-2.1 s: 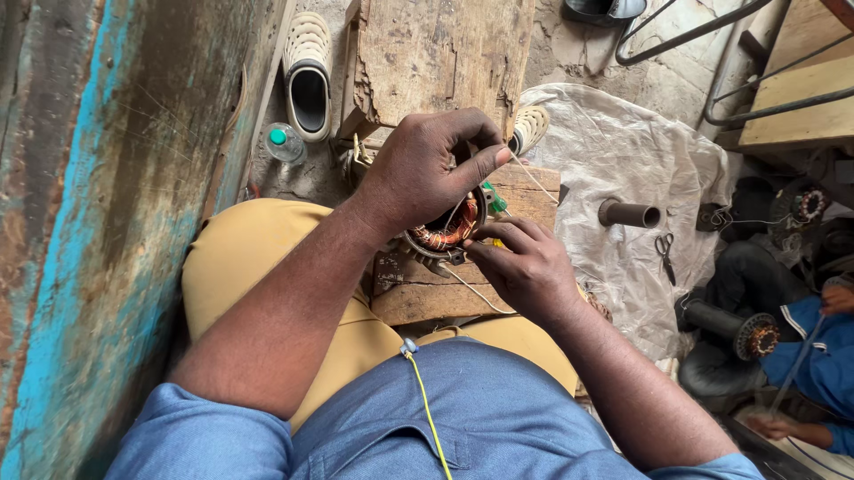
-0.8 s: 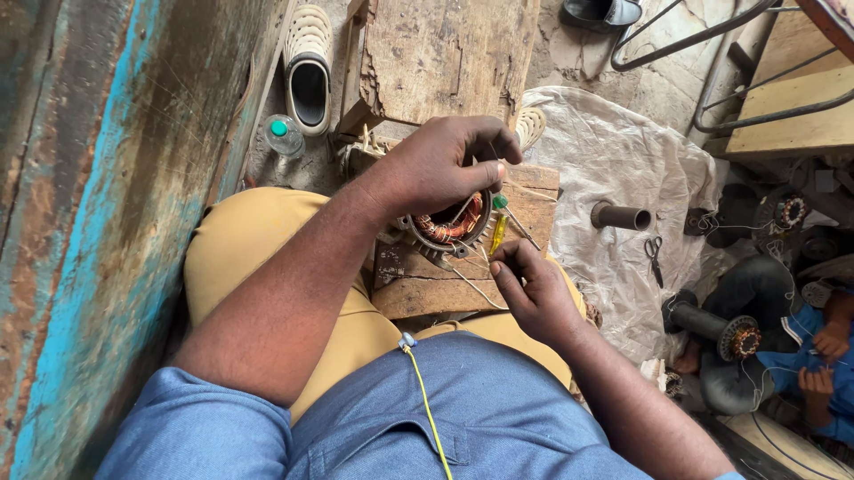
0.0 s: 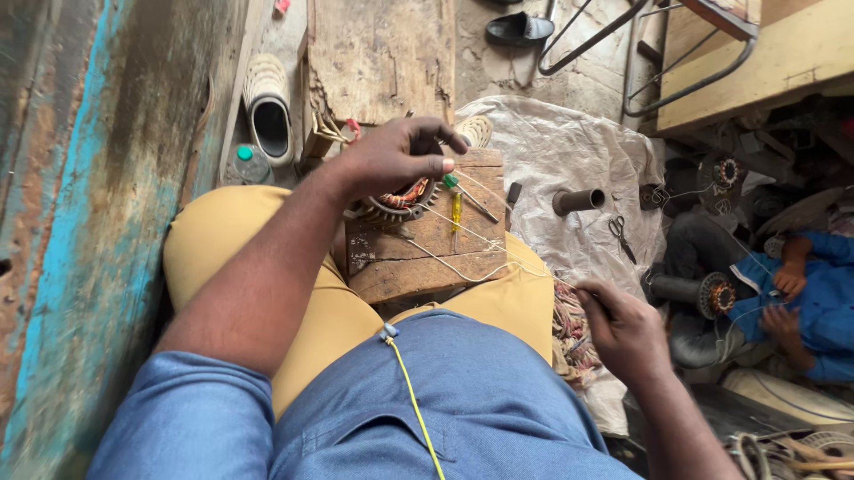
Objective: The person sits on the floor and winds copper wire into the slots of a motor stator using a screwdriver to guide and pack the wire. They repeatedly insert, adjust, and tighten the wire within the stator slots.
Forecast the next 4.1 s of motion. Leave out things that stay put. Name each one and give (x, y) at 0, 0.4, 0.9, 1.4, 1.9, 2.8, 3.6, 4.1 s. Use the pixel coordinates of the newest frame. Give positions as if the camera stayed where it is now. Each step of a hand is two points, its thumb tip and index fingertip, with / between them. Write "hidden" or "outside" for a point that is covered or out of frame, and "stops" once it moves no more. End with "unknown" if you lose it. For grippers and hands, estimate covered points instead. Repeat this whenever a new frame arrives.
white binding string: (496, 247) (540, 271) (569, 283) (568, 301) (541, 291) (578, 286) (582, 305) (557, 291)
left hand: (451, 169)/(461, 151) (486, 177)/(493, 162) (616, 183)/(630, 155) (780, 160)/(762, 141) (782, 194)/(754, 167) outside (591, 319)/(604, 293) (575, 269)/(562, 259)
right hand: (580, 296)/(580, 284) (672, 355)/(675, 345) (730, 394)/(734, 387) (736, 430)/(741, 428) (705, 424)/(706, 424) (669, 219)/(667, 214) (594, 338)/(615, 318) (565, 324)/(583, 291)

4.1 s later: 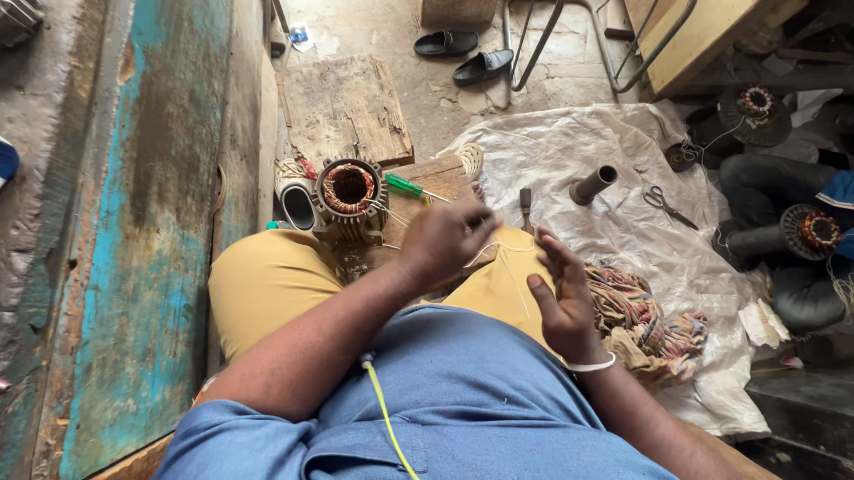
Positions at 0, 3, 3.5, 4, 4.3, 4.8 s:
white binding string: (496, 248) (509, 273) (501, 282) (517, 278) (497, 268) (484, 258)
left hand: (499, 222)/(494, 219) (423, 244)/(421, 245) (439, 265)/(437, 261) (449, 266)/(449, 270) (460, 272)/(462, 278) (458, 266)/(460, 272)

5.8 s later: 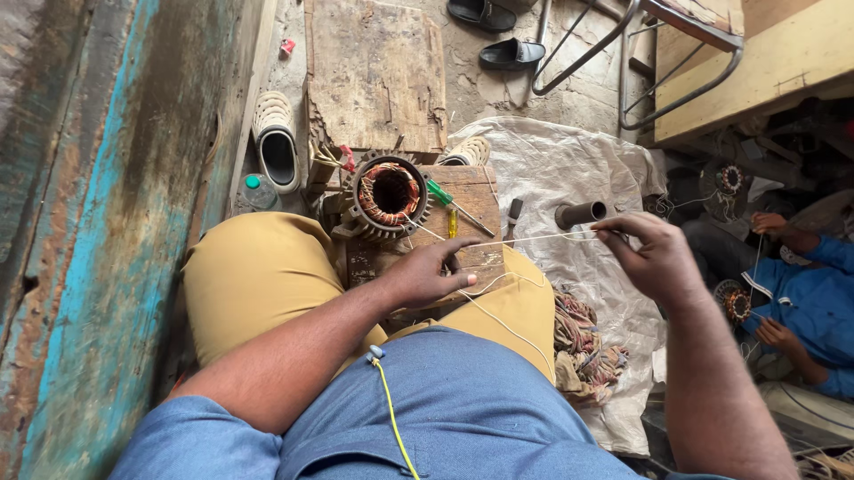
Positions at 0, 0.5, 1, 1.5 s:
white binding string: (527, 239) (527, 249) (530, 256) (477, 270)
left hand: (469, 281)/(473, 247) (463, 260)/(456, 240) (462, 263)/(457, 257) (461, 264)/(457, 261)
right hand: (598, 235)/(597, 227) (633, 265)/(634, 257) (695, 251)/(698, 228) (482, 231)/(471, 213)

